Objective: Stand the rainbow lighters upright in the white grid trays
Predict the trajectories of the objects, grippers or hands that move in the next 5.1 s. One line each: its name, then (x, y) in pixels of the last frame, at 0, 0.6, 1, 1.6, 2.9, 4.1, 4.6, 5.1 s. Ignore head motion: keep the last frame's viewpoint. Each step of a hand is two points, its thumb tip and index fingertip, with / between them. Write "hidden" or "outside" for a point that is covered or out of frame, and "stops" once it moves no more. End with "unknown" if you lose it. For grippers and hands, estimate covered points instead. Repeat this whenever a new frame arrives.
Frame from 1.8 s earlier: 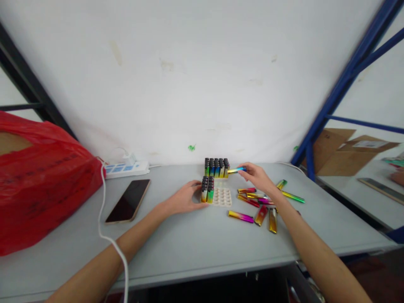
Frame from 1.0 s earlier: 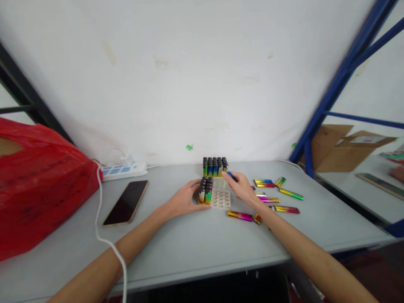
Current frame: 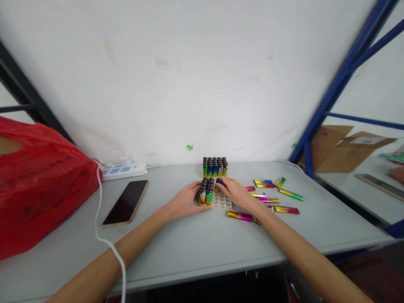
red and gold lighter: (249, 189) (249, 189) (241, 178) (234, 176) (221, 188) (216, 188) stops
red and gold lighter: (265, 185) (265, 185) (265, 185) (265, 185) (265, 185) (257, 184) (247, 179) (243, 174)
blue and gold lighter: (263, 182) (263, 182) (263, 182) (263, 182) (263, 182) (256, 181) (242, 189) (242, 189)
right hand: (215, 184)/(219, 188) (241, 180)/(239, 180) (239, 179)/(238, 180) (232, 168)/(231, 174) (219, 181)/(224, 189) (256, 186)/(251, 180) (242, 179)/(243, 185) (235, 176)/(241, 177)

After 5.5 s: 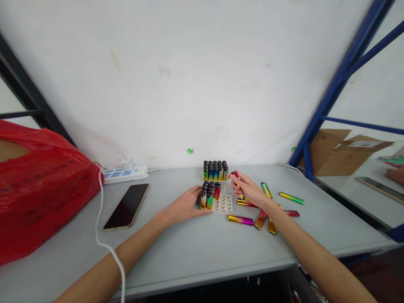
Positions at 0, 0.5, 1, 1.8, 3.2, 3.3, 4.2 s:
red and gold lighter: (239, 182) (237, 184) (223, 197) (217, 196) stops
blue and gold lighter: hidden hidden hidden (245, 190) (238, 180) (238, 182) (224, 196)
right hand: (230, 175)/(230, 181) (226, 180)/(234, 191) (217, 192)/(227, 200) (238, 192)/(237, 190) (235, 170)/(234, 185) (235, 170)/(238, 189) (220, 189)/(228, 197)

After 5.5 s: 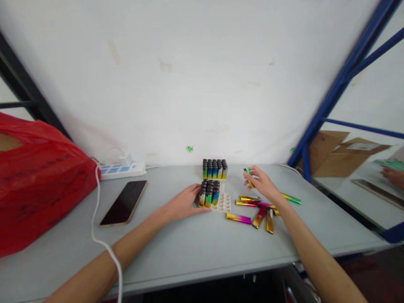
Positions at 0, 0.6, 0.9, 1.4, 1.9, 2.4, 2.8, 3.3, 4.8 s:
green and gold lighter: (249, 178) (240, 181) (235, 179) (218, 199) (217, 199) (216, 198) (220, 200) stops
green and gold lighter: (290, 199) (290, 199) (290, 199) (290, 199) (290, 199) (290, 199) (286, 201) (282, 203) hidden
silver and gold lighter: (250, 198) (250, 198) (250, 198) (250, 198) (250, 198) (250, 198) (250, 198) (250, 198) (237, 183)
red and gold lighter: (247, 204) (247, 204) (247, 204) (247, 204) (247, 204) (247, 204) (247, 204) (247, 204) (237, 192)
magenta and gold lighter: (239, 218) (239, 218) (239, 218) (239, 218) (239, 218) (239, 218) (239, 218) (239, 218) (242, 197)
magenta and gold lighter: (266, 205) (266, 205) (266, 205) (266, 205) (266, 205) (266, 205) (266, 205) (266, 205) (247, 187)
red and gold lighter: (259, 218) (259, 218) (259, 218) (259, 218) (259, 218) (259, 218) (259, 218) (259, 218) (245, 201)
silver and gold lighter: (270, 221) (270, 221) (270, 221) (270, 221) (270, 221) (270, 221) (270, 221) (270, 221) (250, 206)
red and gold lighter: (284, 212) (284, 212) (284, 212) (284, 212) (284, 212) (284, 212) (284, 212) (281, 212) (255, 210)
right hand: (243, 173)/(245, 174) (231, 178)/(239, 189) (229, 178)/(231, 188) (216, 200)/(227, 204) (214, 204)/(222, 208) (212, 204)/(221, 206) (271, 190)/(264, 185) (279, 202)/(272, 197) (244, 185)/(240, 179)

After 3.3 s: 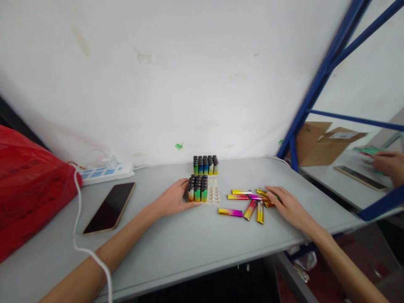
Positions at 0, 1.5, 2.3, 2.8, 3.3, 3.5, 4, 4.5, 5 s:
green and gold lighter: (271, 194) hidden (242, 173) (230, 162) (228, 173) (227, 174) (227, 176) (220, 182) (217, 184)
silver and gold lighter: (241, 191) (227, 179) stops
red and gold lighter: (238, 196) (228, 187) stops
magenta and gold lighter: (230, 212) (230, 193) stops
magenta and gold lighter: (258, 197) (238, 182) (243, 184) stops
red and gold lighter: (250, 210) (236, 195) stops
silver and gold lighter: (260, 212) (242, 199) (242, 196) stops
red and gold lighter: (269, 204) (246, 204) (248, 199) stops
right hand: (269, 194)/(263, 189) (235, 179)/(231, 174) (238, 173)/(238, 171) (228, 157)/(226, 159) (218, 167)/(227, 180) (218, 170)/(225, 181) (219, 173)/(226, 183) (216, 177)/(222, 186) (214, 183)/(215, 186)

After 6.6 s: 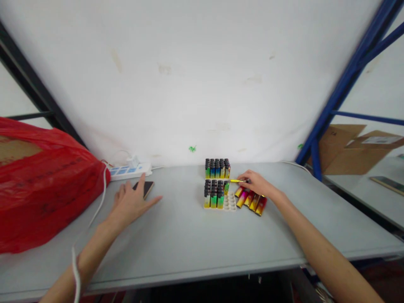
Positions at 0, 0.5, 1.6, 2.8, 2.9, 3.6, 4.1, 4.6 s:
silver and gold lighter: (239, 181) (246, 168) (238, 177) (227, 191) stops
red and gold lighter: (239, 191) (239, 191) (239, 191) (240, 188) (240, 187) (247, 173) (243, 176) (241, 178)
left hand: (160, 194)/(143, 176) (214, 211)/(211, 185) (214, 211)/(213, 187) stops
right hand: (238, 183)/(237, 182) (243, 167)/(245, 169) (231, 174)/(238, 184) (228, 188)/(234, 194) (237, 180)/(236, 185) (244, 168)/(246, 173) (233, 172)/(238, 183) (233, 173)/(238, 184)

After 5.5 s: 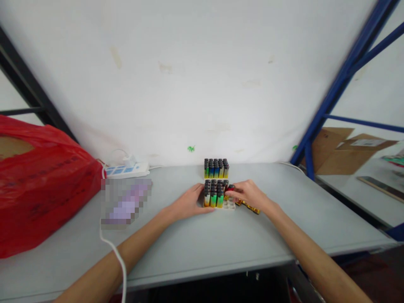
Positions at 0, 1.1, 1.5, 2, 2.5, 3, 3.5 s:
magenta and gold lighter: hidden (243, 194) (243, 182) (243, 174) (241, 182) (234, 193) (230, 196)
right hand: (224, 192)/(234, 200) (242, 194)/(243, 194) (244, 183)/(242, 178) (238, 171)/(238, 179) (230, 178)/(238, 189) (229, 189)/(237, 197) (226, 196)/(232, 200)

